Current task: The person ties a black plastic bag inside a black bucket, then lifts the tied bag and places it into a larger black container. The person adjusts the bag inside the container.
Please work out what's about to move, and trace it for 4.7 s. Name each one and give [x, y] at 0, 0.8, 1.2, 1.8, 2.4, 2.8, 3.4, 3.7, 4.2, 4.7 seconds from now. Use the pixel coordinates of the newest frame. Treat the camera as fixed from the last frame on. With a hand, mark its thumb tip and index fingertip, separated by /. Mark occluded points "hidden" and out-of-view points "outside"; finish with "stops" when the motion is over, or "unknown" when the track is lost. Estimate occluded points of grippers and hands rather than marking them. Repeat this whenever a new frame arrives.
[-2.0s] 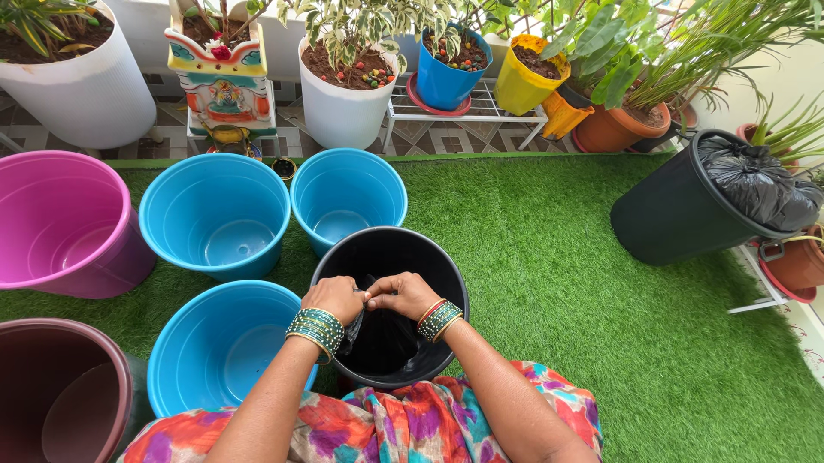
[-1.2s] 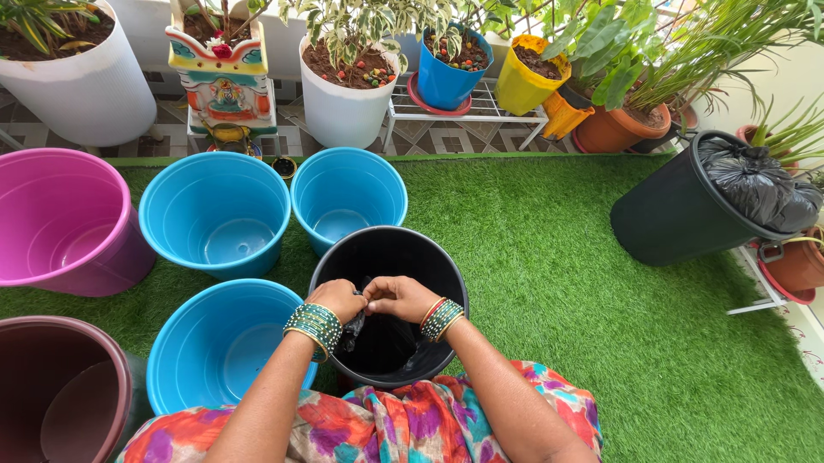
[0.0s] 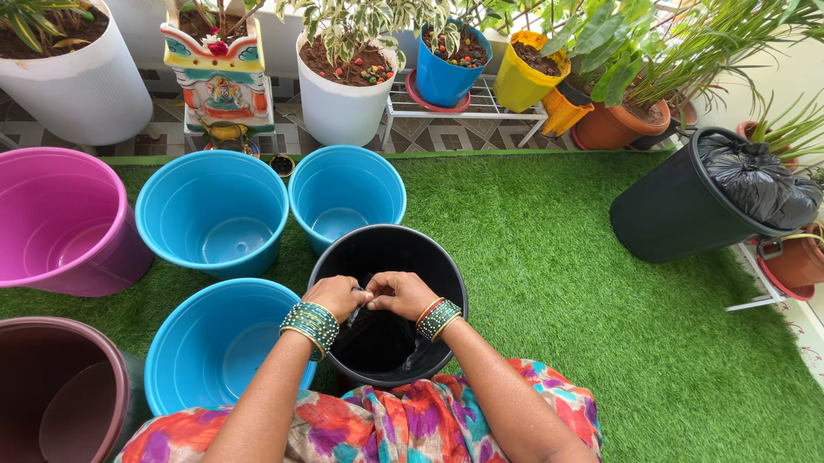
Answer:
black plastic bag: [373, 331] [376, 311] [378, 321] [378, 306] [376, 323] [377, 323] [382, 315] [379, 320] [378, 334] [377, 329]
left hand: [373, 294]/[359, 295] [369, 280]/[379, 265] [367, 280]/[363, 279] [373, 267]/[386, 252] [362, 282]/[362, 279] [364, 290]/[358, 298] [370, 278]/[381, 296] [372, 305]/[387, 297] [367, 309]/[363, 304] [375, 284]/[366, 284]
right hand: [369, 306]/[368, 296] [374, 284]/[374, 294] [374, 285]/[368, 290] [383, 272]/[378, 276] [374, 286]/[372, 290] [370, 294]/[364, 293] [383, 293]/[379, 287] [379, 305]/[376, 305] [371, 316]/[367, 311] [377, 308]/[372, 309]

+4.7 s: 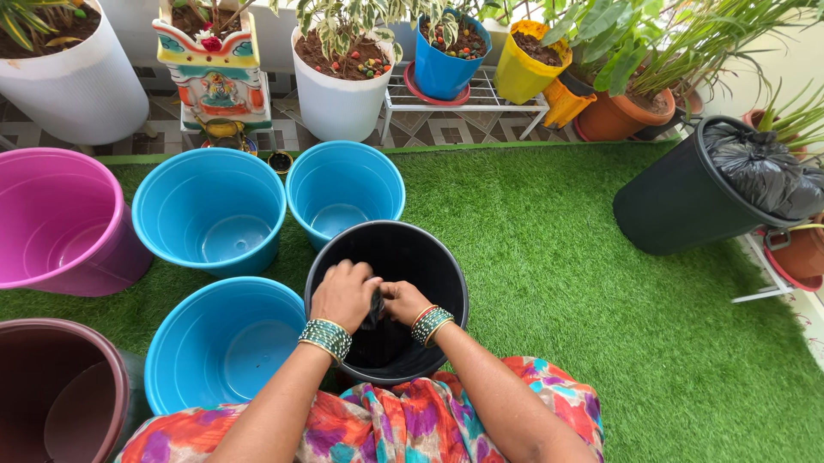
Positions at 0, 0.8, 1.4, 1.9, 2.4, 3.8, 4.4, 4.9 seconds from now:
left hand: [374, 281]/[365, 281] [370, 305]/[373, 296] [364, 297]/[357, 302] [371, 309]/[396, 288] [371, 308]/[365, 301] [362, 297]/[376, 279] [370, 311]/[373, 296] [363, 297]/[352, 303]

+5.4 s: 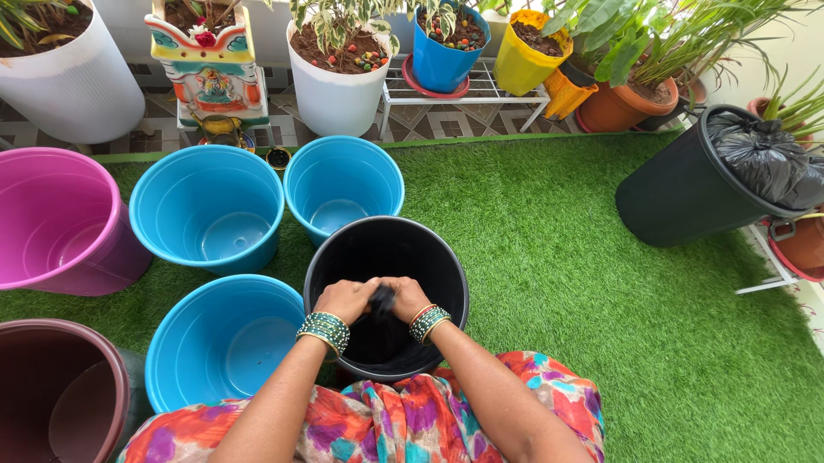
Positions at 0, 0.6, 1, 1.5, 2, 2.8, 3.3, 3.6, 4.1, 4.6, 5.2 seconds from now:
left hand: [374, 283]/[368, 306] [363, 299]/[365, 292] [376, 296]/[390, 283] [364, 302]/[360, 300] [359, 298]/[354, 304] [371, 282]/[382, 251] [365, 306]/[383, 281] [362, 293]/[362, 297] [362, 294]/[356, 300] [388, 314]/[393, 298] [362, 301]/[366, 299]

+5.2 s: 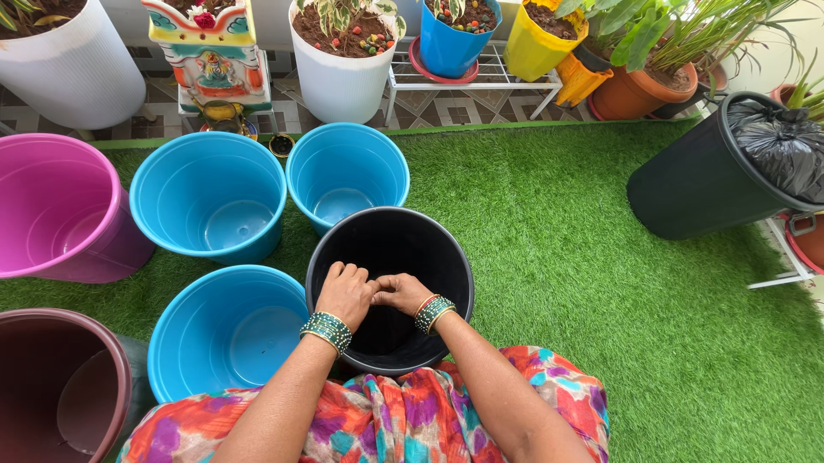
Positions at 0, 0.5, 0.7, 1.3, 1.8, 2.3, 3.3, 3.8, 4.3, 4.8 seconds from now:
left hand: [364, 292]/[367, 290] [363, 294]/[356, 292] [366, 295]/[358, 292] [369, 289]/[361, 304] [381, 290]/[387, 280] [372, 290]/[382, 283] [358, 291]/[353, 283] [379, 281]/[375, 260] [366, 292]/[367, 286] [364, 289]/[355, 285]
right hand: [372, 301]/[369, 295] [372, 303]/[369, 288] [371, 301]/[369, 288] [372, 297]/[372, 291] [380, 288]/[379, 281] [373, 291]/[369, 294] [370, 309]/[364, 295] [376, 289]/[375, 282] [371, 296]/[365, 296] [370, 305]/[369, 293]

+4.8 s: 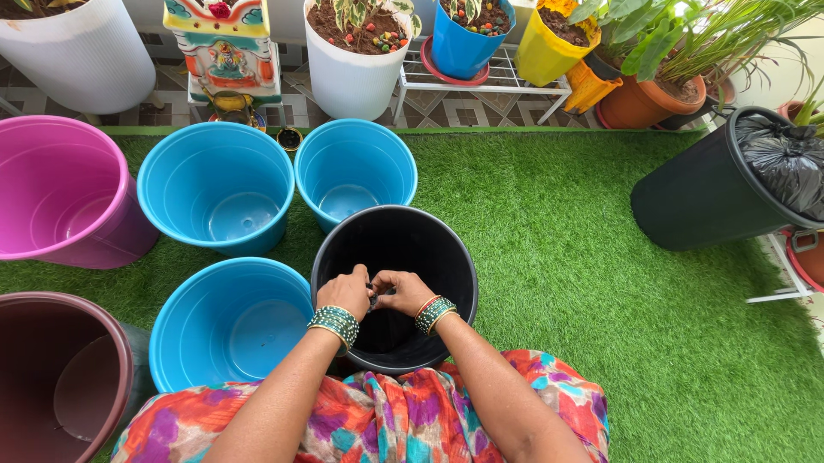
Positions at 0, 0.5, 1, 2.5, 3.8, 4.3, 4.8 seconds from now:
left hand: [369, 289]/[360, 285] [375, 272]/[367, 272] [376, 288]/[377, 286] [391, 326]/[385, 320] [364, 307]/[362, 312] [363, 308]/[361, 314] [364, 300]/[360, 304]
right hand: [374, 304]/[373, 293] [380, 295]/[370, 286] [375, 297]/[371, 296] [386, 314]/[391, 303] [396, 336]/[403, 323] [388, 316]/[393, 306] [380, 316]/[382, 306]

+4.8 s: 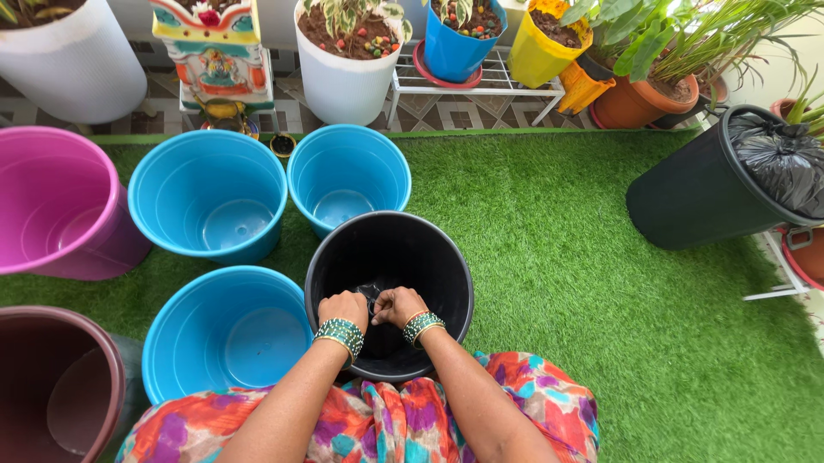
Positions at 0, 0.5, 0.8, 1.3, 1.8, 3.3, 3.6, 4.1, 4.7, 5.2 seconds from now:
left hand: [359, 307]/[356, 311] [371, 309]/[364, 301] [374, 303]/[361, 300] [371, 309]/[364, 303] [370, 306]/[369, 306] [369, 311]/[362, 296] [368, 304]/[361, 296] [371, 304]/[362, 292] stops
right hand: [376, 323]/[378, 312] [376, 326]/[373, 316] [376, 325]/[371, 314] [385, 314]/[384, 302] [380, 296]/[380, 283] [377, 303]/[372, 297] [377, 304]/[371, 297] [370, 312]/[369, 299] stops

